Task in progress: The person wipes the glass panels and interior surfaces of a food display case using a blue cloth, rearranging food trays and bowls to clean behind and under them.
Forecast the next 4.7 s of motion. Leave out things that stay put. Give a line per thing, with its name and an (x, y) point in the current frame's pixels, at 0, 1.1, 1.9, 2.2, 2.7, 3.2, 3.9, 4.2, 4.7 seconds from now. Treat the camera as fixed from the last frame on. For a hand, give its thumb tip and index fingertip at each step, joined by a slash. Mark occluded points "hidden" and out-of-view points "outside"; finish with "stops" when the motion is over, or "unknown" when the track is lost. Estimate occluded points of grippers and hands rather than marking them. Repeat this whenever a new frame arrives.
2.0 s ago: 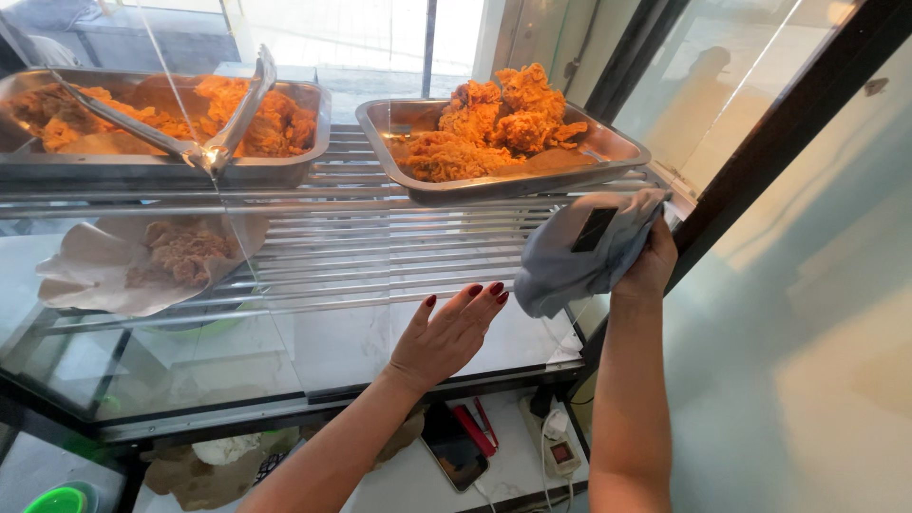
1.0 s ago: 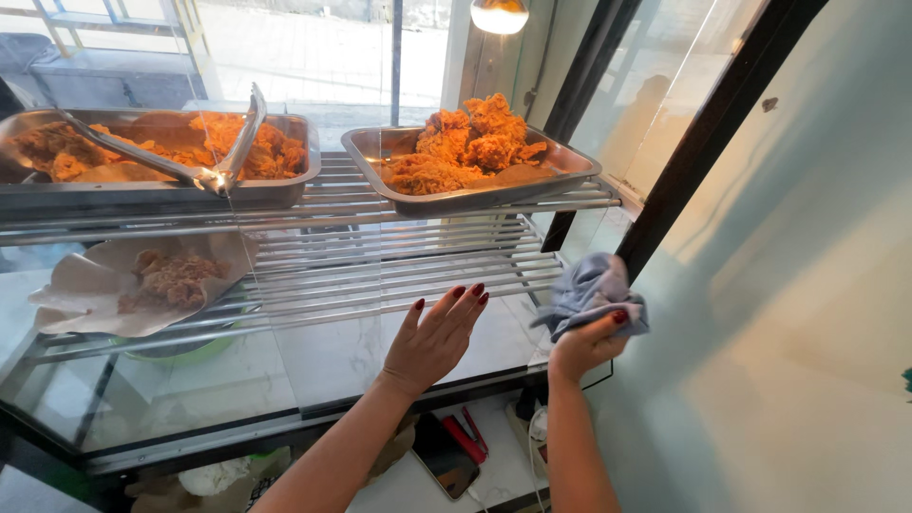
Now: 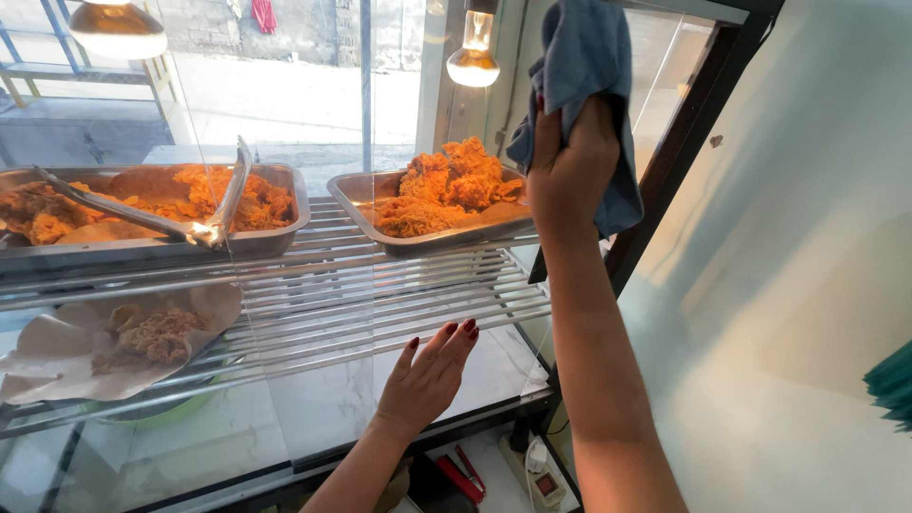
blue-grey cloth: (584, 93) (598, 141) (604, 203) (603, 246) (549, 321) (528, 364) (528, 362) (455, 350) (485, 341)
sliding glass door with black handle: (406, 264) (406, 264) (406, 264) (406, 264) (406, 264) (406, 264) (357, 282) (348, 289) (333, 290)
left hand: (456, 358)/(472, 328) (452, 359)/(471, 328) (452, 357)/(469, 326) (447, 352)/(467, 322) (444, 352)/(468, 323) (442, 354)/(465, 324) (416, 361)/(434, 333) (420, 371)/(436, 338) (420, 372)/(430, 340)
right hand: (549, 102)/(558, 86) (680, 64)/(618, 86) (621, 171)/(600, 193) (605, 236)/(607, 231) (541, 320)/(548, 310) (528, 358)/(524, 354) (538, 337)/(530, 337) (447, 364)/(448, 341) (458, 299)/(473, 286)

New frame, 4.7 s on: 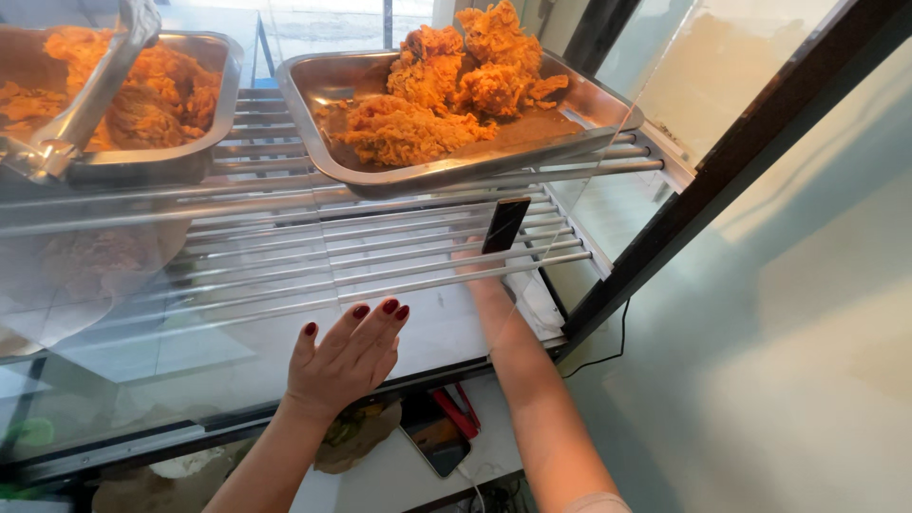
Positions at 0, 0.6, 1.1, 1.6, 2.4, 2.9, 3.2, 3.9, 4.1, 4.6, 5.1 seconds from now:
blue-grey cloth: (477, 289) (514, 281) (527, 292) (516, 330) (554, 253) (559, 286) (501, 310) (492, 286) (499, 290) (514, 320) (553, 439)
sliding glass door with black handle: (292, 235) (292, 235) (292, 235) (292, 235) (292, 235) (292, 235) (292, 235) (292, 235) (292, 235) (292, 235) (265, 292)
left hand: (392, 336)/(405, 303) (382, 336)/(396, 302) (376, 336)/(393, 304) (375, 337)/(394, 306) (372, 335)/(391, 305) (373, 333)/(391, 303) (379, 335)/(396, 305) (382, 337)/(394, 308) (373, 338)/(388, 304) (335, 331)/(358, 302) (216, 426)/(146, 405)
right hand: (452, 238)/(470, 223) (484, 276)/(507, 262) (503, 307)/(520, 304) (508, 348)/(511, 340) (513, 225)/(526, 218) (583, 263)/(581, 257) (486, 299)/(484, 291) (465, 252)/(481, 228) (474, 252)/(488, 239) (509, 298)/(516, 294) (583, 417)/(585, 399)

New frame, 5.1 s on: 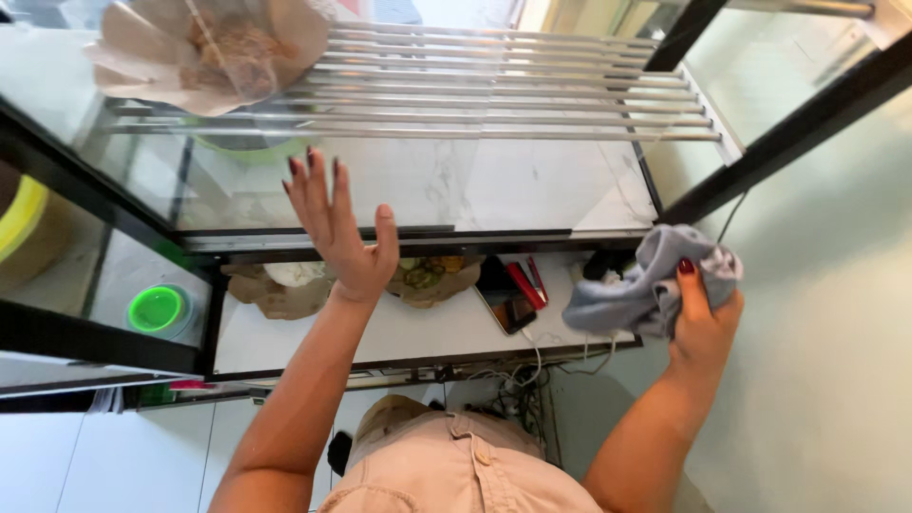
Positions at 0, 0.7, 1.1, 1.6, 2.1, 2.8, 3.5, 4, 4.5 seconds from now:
blue-grey cloth: (648, 285) (609, 322) (623, 322) (644, 322) (560, 346) outside hidden outside outside
sliding glass door with black handle: (428, 93) (485, 98) (563, 117) (624, 115) (612, 138) (493, 189) hidden hidden hidden
left hand: (380, 204)/(340, 163) (360, 231)/(316, 192) (423, 238)/(402, 191) (456, 241)/(444, 190) (471, 245)/(460, 193) (397, 385)/(384, 328) outside outside outside
right hand: (685, 267)/(690, 252) (659, 270)/(662, 259) (676, 277)/(677, 271) (692, 290)/(692, 288) (621, 272)/(618, 264) (439, 303)/(432, 296) (102, 477)/(114, 468) outside (28, 350)/(42, 295)

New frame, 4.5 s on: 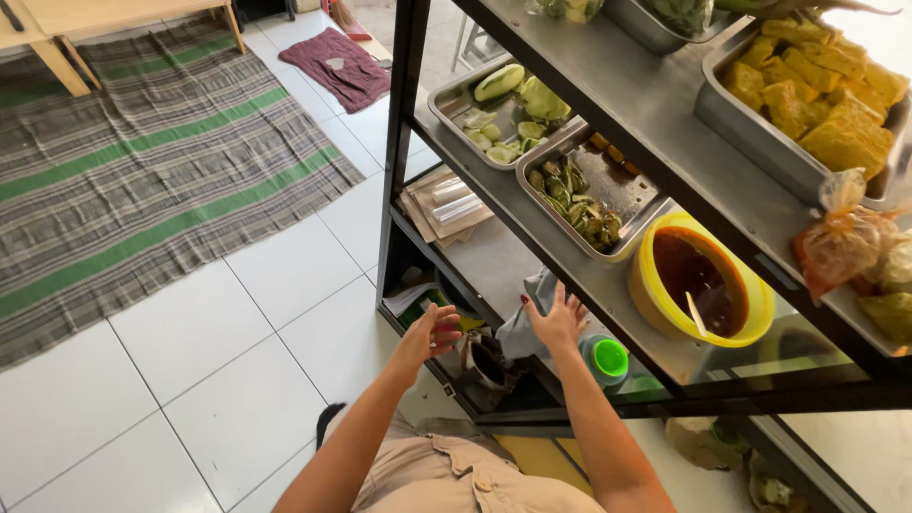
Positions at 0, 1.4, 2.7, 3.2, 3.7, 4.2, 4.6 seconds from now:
blue-grey cloth: (530, 316) (426, 194) (425, 190) (425, 190) (425, 190) (494, 290) (500, 302)
stack of brown papers with clear plastic bags: (446, 205) (460, 234) (370, 255) (401, 245) (401, 245) (400, 261) (359, 254)
left hand: (432, 306)/(454, 310) (459, 230)/(446, 209) (362, 269)/(364, 263) (406, 269)/(411, 263) (405, 268)/(413, 267) (388, 268)/(396, 267) (350, 264)/(355, 263)
right hand: (527, 301)/(562, 279) (487, 304)/(508, 273) (462, 202)/(477, 192) (418, 248)/(432, 230) (409, 249)/(432, 230) (520, 280)/(551, 279) (545, 275)/(562, 279)

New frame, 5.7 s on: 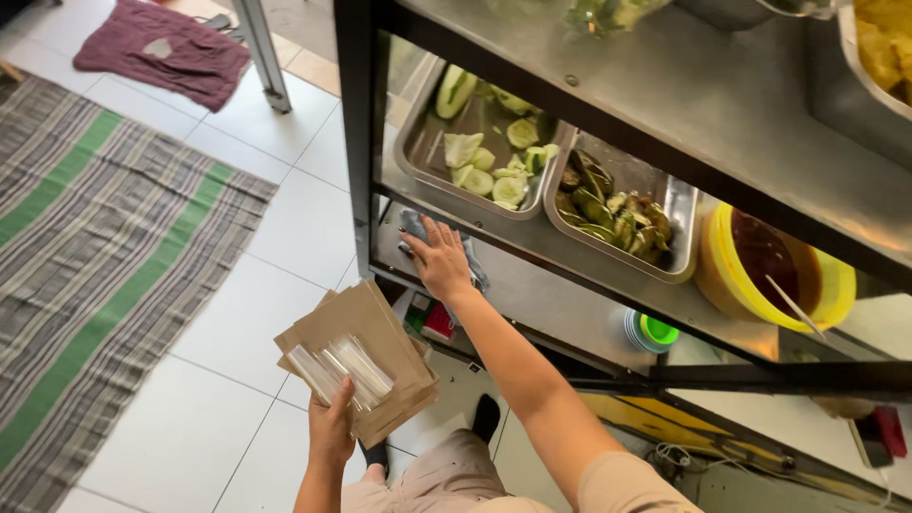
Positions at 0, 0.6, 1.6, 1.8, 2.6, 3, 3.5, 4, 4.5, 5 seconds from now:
blue-grey cloth: (439, 251) (555, 331) (611, 330) (610, 322) (605, 322) (625, 351) (616, 339) (588, 319) (610, 332) (581, 331)
stack of brown papers with clear plastic bags: (356, 363) (405, 355) (463, 263) (459, 257) (444, 247) (427, 243) stops
left hand: (346, 380)/(343, 364) (393, 368)/(395, 355) (458, 229)/(455, 221) (459, 222)/(457, 211) (504, 288)/(514, 266) (493, 280)/(499, 254) (508, 340)/(515, 304) (497, 350)/(507, 319) (488, 331)/(489, 319) (473, 298)/(476, 270)
right hand: (414, 254)/(404, 234) (536, 279)/(535, 273) (568, 327)/(566, 305) (567, 326)/(565, 305) (564, 325)/(562, 304) (573, 353)/(567, 339) (622, 304)/(624, 292) (565, 283)/(570, 265) (594, 306)/(603, 282) (587, 310)/(596, 286)

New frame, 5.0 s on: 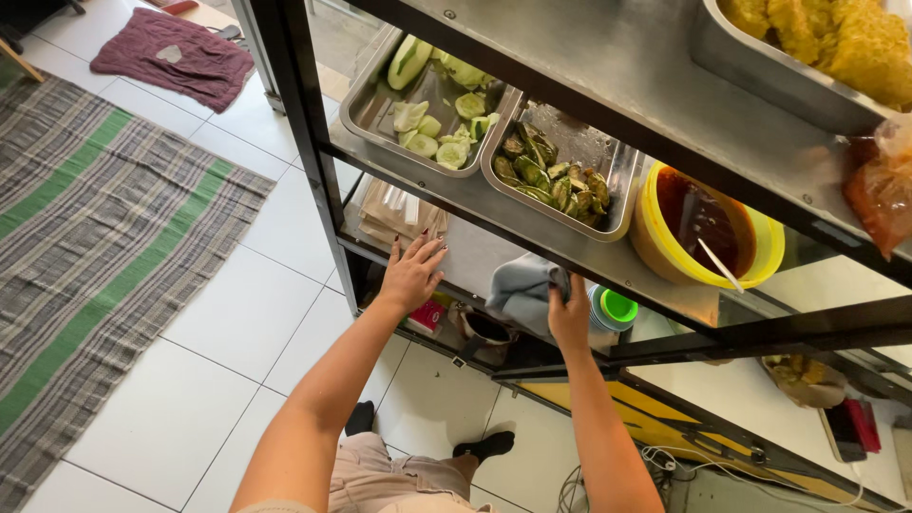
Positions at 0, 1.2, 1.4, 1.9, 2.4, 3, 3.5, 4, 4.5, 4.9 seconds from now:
blue-grey cloth: (524, 289) (487, 277) (434, 317) (461, 268) (474, 265) (549, 290) (501, 308) (518, 301) (449, 316) (378, 372)
left hand: (441, 275)/(444, 249) (426, 296)/(438, 251) (416, 302)/(435, 253) (423, 298)/(433, 249) (422, 295)/(441, 246) (422, 300)/(442, 248) (413, 306)/(431, 254) (411, 318)/(426, 274) (370, 362)/(384, 354) (332, 358)/(348, 340)
right hand: (548, 287)/(557, 264) (496, 291)/(492, 262) (452, 326)/(433, 308) (443, 279)/(449, 247) (481, 239)/(486, 237) (567, 269)/(575, 257) (496, 338)/(478, 309) (529, 304)/(526, 278) (455, 321)/(438, 307) (388, 360)/(372, 332)

